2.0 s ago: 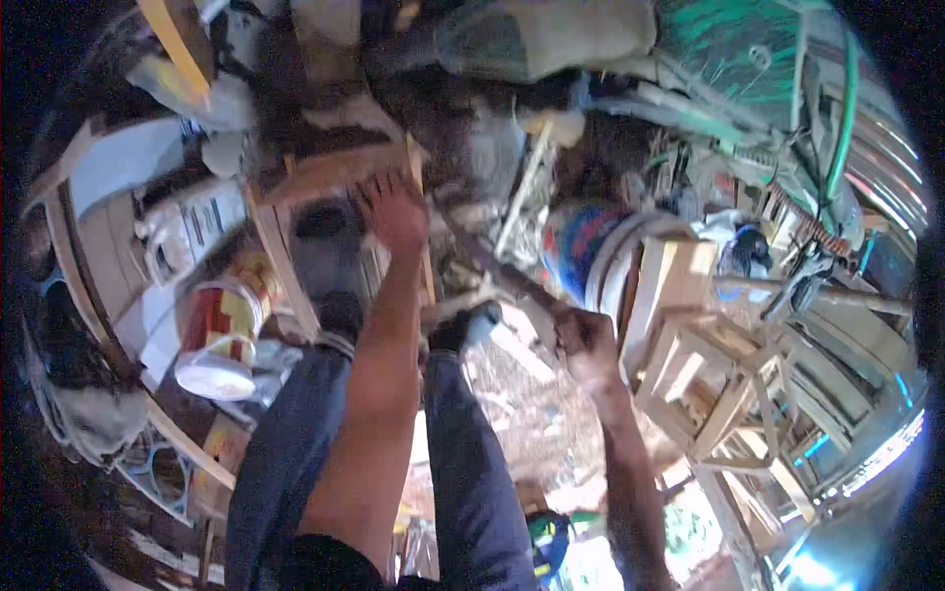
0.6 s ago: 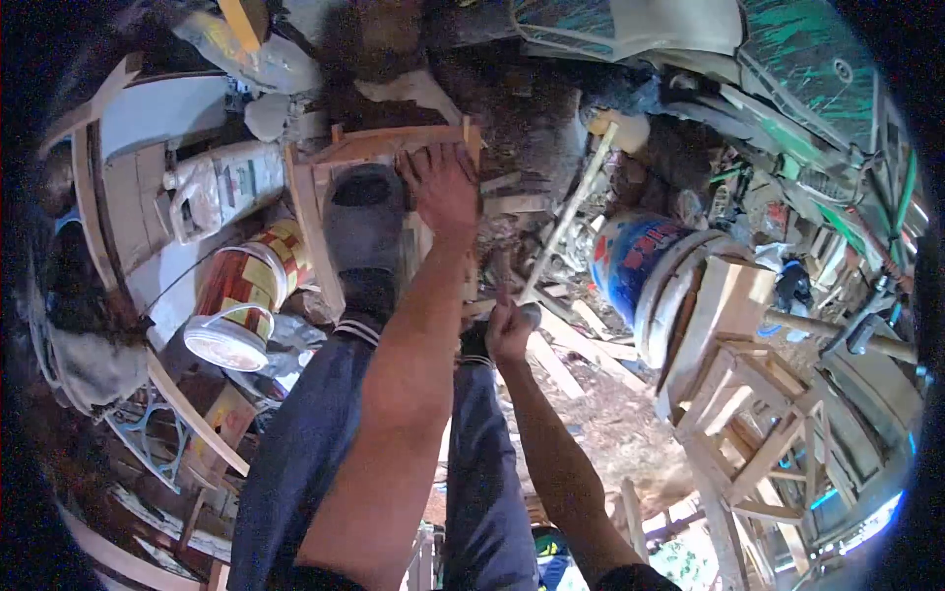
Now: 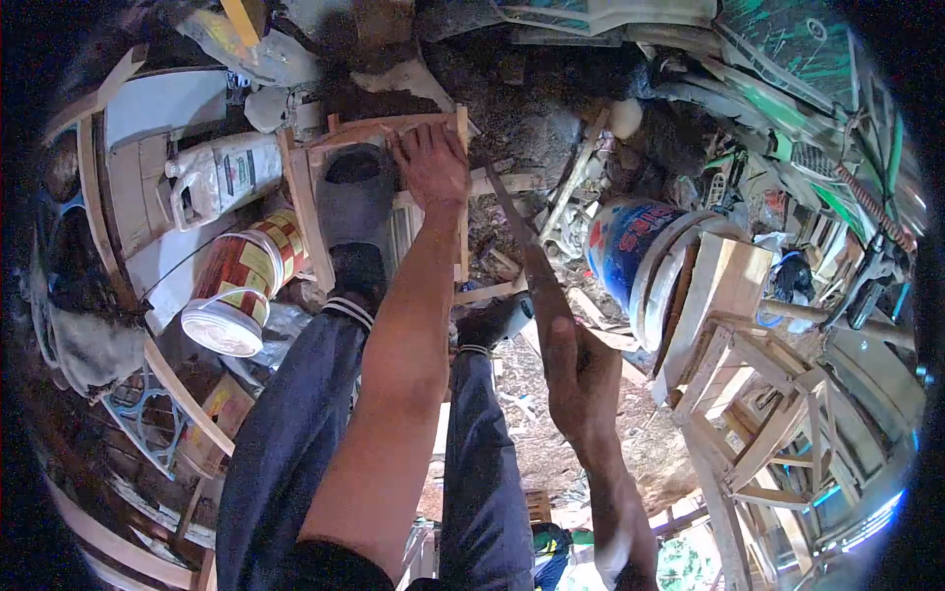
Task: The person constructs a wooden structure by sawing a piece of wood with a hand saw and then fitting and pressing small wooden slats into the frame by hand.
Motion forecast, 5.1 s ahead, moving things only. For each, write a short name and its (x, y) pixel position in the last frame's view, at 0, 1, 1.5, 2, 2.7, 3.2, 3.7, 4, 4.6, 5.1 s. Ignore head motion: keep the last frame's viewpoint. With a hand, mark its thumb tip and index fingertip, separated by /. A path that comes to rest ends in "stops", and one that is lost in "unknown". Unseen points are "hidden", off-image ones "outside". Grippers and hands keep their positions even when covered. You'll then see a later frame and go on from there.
hand saw: (534, 266) (503, 209) (534, 232) (516, 266) (500, 234) (512, 196) (489, 231) (610, 234) (554, 261) (560, 293)
small pale wooden slat: (484, 185) (482, 183) (480, 186) (481, 184) (483, 184) (493, 183) (495, 184) (505, 197) (498, 167) (486, 171)
left hand: (449, 131)/(436, 125) (451, 133)/(436, 126) (450, 131)/(434, 124) (450, 131)/(437, 129) (452, 138)/(436, 127) (456, 135)/(439, 126) (442, 140)/(431, 126) (488, 188)/(484, 168) (472, 186)/(483, 165) (467, 119)/(450, 103)
right hand: (560, 324)/(553, 353) (510, 233)/(508, 253) (550, 278)/(535, 305) (532, 322)/(529, 356) (534, 301)/(530, 345) (528, 200)/(531, 239) (505, 280)/(501, 289) (601, 318)/(580, 328) (547, 330)/(543, 326) (573, 358)/(557, 353)

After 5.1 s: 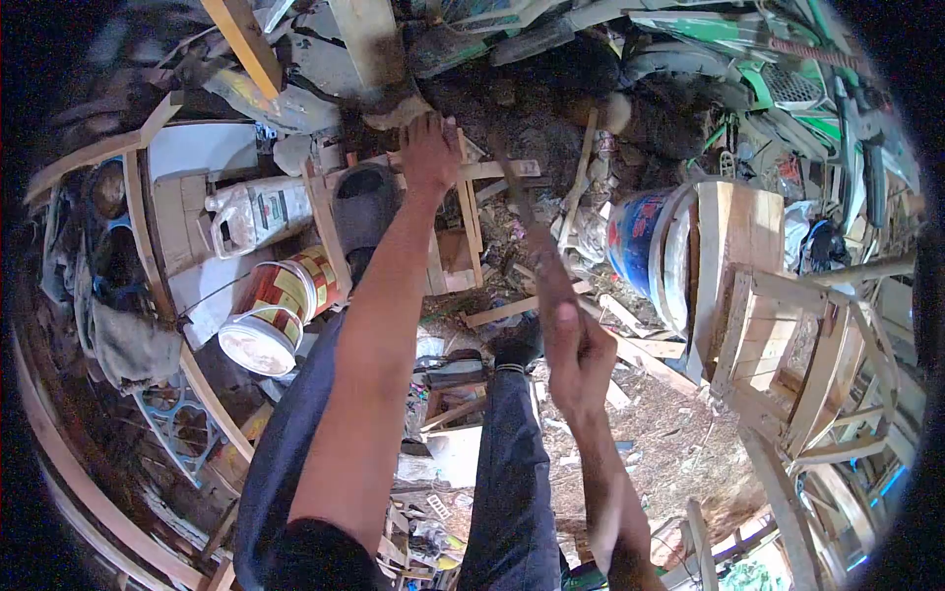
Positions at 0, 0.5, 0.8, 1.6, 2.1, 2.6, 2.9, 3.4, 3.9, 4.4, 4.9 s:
hand saw: (539, 244) (495, 206) (516, 156) (491, 180) (479, 152) (497, 170) (486, 201) (476, 150) (495, 185) (497, 207) (481, 143)
left hand: (451, 127)/(436, 118) (455, 127)/(444, 136) stops
right hand: (562, 305)/(553, 312) (506, 280)/(502, 306) (546, 207)/(530, 269) (523, 237)/(516, 308) (493, 194)/(490, 234) (515, 193)/(512, 222) (487, 247)/(488, 252) (478, 171)/(500, 197) (513, 222)/(510, 237) (516, 252)/(517, 286) (506, 169)/(510, 213)

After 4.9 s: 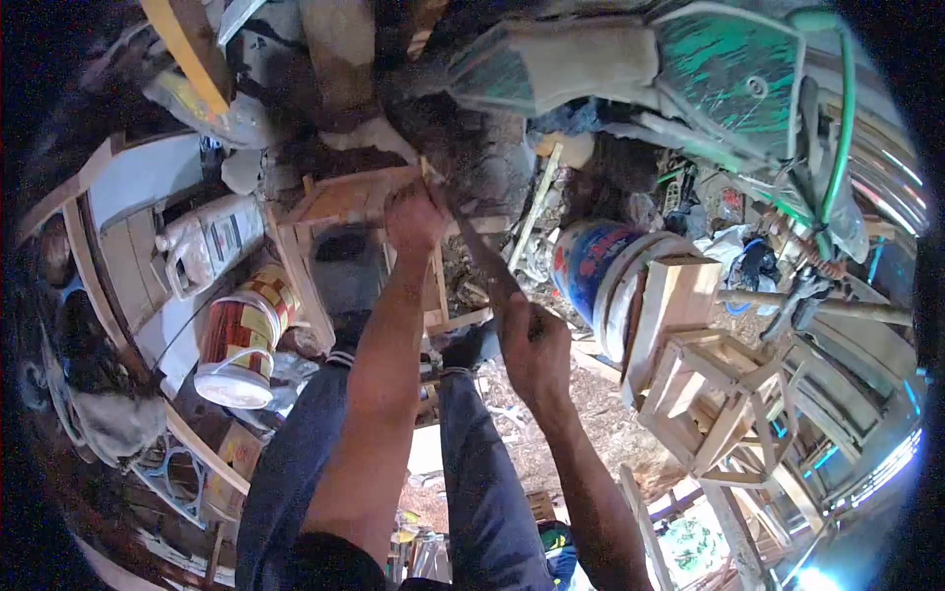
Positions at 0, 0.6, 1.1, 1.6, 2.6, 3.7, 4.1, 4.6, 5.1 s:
hand saw: (484, 259) (458, 202) (464, 253) (464, 239) (493, 247) (484, 277) (485, 269) (467, 228) (491, 257)
small pale wooden slat: (461, 226) (456, 226) (452, 226) (452, 224) (467, 202) (469, 199) (466, 196) (465, 191) (464, 187)
left hand: (434, 185)/(421, 188) (433, 186)/(421, 185) (431, 184)/(419, 189) (434, 185)/(420, 197) (454, 218)/(446, 192) (450, 207)/(417, 172) (450, 206)/(418, 175) (448, 201)/(414, 168) (442, 197)/(412, 163)
right hand: (511, 300)/(506, 326) (458, 208)/(472, 234) (468, 288)/(460, 295) (457, 272)/(471, 257) (495, 288)/(492, 280) (489, 305)/(487, 294) (491, 299)/(490, 286) (481, 279)/(482, 268) (510, 310)/(509, 313)

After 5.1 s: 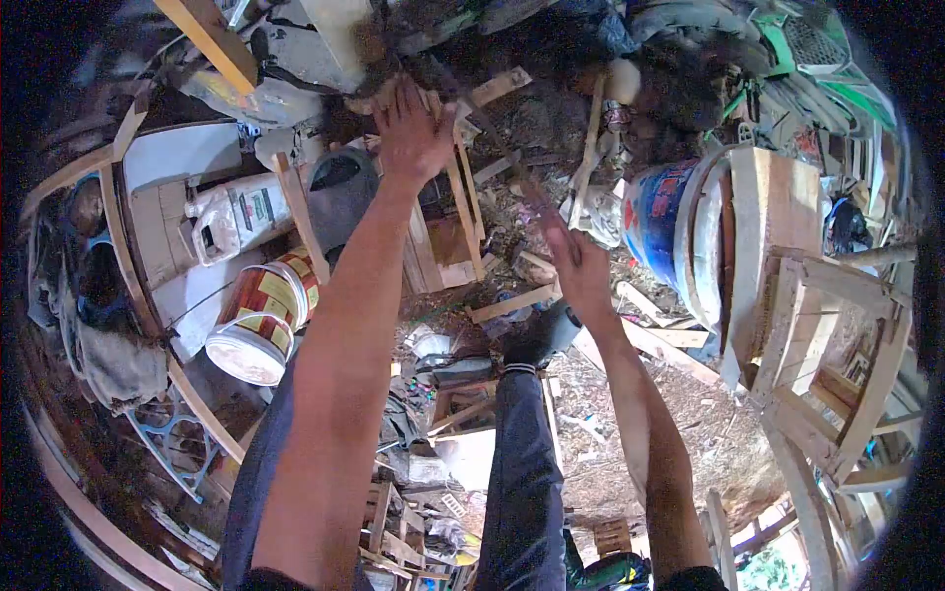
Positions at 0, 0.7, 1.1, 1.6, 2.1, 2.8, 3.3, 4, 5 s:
hand saw: (517, 170) (558, 232) (534, 229) (519, 200) (478, 117) (514, 169) (494, 204) (450, 146) (499, 241)
small pale wooden slat: (475, 99) (487, 150) (482, 148) (476, 144) (477, 143) (485, 151) (472, 173) (457, 162) (459, 175)
left hand: (451, 112)/(411, 81) (450, 113)/(420, 99) (450, 109)/(423, 94) (446, 113)/(421, 94) (446, 116)/(422, 96) (451, 123)/(427, 102) (429, 141)/(408, 118) (435, 126)/(423, 111) (430, 131)/(421, 114)
right hand: (551, 237)/(555, 250) (592, 328)/(594, 348) (564, 325)/(573, 348) (544, 285)/(560, 321) (507, 155)/(534, 205) (520, 201)/(524, 205) (501, 247)/(507, 261) (446, 148)/(472, 192) (538, 291)/(534, 321)

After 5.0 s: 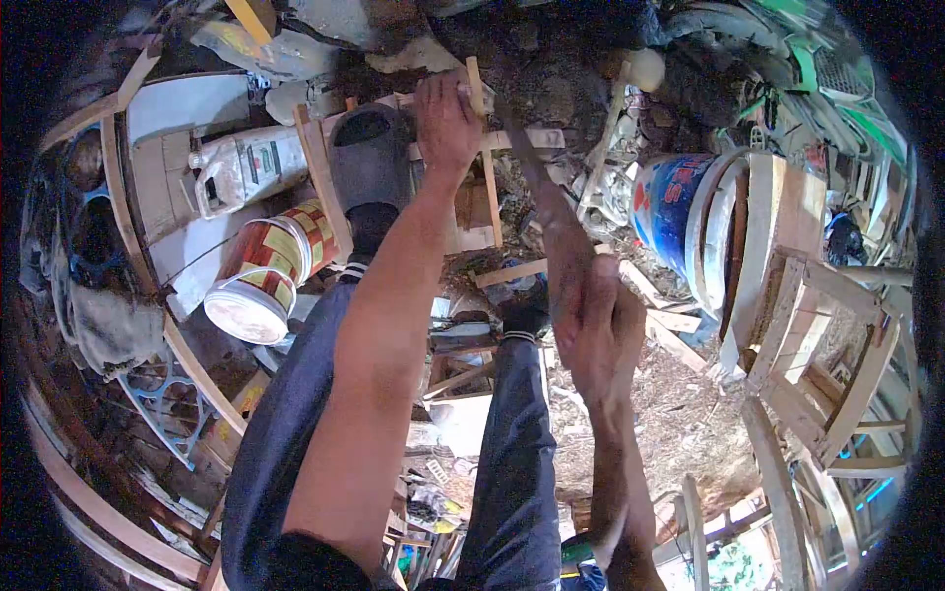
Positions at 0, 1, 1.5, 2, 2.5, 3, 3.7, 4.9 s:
hand saw: (549, 207) (499, 138) (497, 91) (486, 102) (503, 165) (495, 92) (504, 104) (543, 182)
left hand: (468, 93)/(459, 76) (460, 84)/(449, 80) (462, 82)/(450, 79) (463, 97)/(453, 88) (462, 89)/(448, 79) (461, 89)/(449, 84) (459, 87)/(448, 82) (459, 76)/(446, 74)
right hand: (587, 257)/(572, 286) (528, 208)/(529, 250) (521, 107)/(527, 161) (482, 104)/(498, 146) (500, 211)/(501, 204) (486, 64)/(494, 97) (482, 109)/(496, 121) (572, 247)/(573, 288)

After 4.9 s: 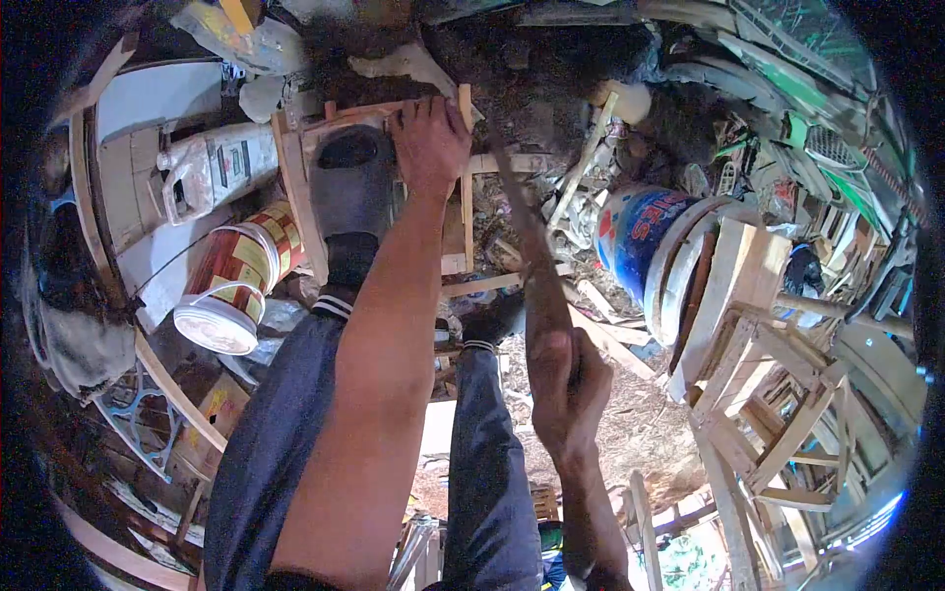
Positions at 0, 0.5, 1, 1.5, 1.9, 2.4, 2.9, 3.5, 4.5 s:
hand saw: (534, 259) (509, 196) (484, 148) (494, 188) (492, 191) (576, 109) (545, 258) (512, 233) (491, 165)
small pale wooden slat: (481, 164) (480, 161) (473, 157) (476, 162) (482, 148) (481, 143) (489, 175) (485, 172) hidden
right hand: (557, 332)/(549, 353) (521, 239)/(518, 265) (488, 156)/(495, 182) (498, 213)/(490, 233) (489, 219)/(493, 214) (598, 132)/(581, 167) (571, 325)/(558, 326) (523, 305)/(518, 332) (512, 163)/(500, 194)

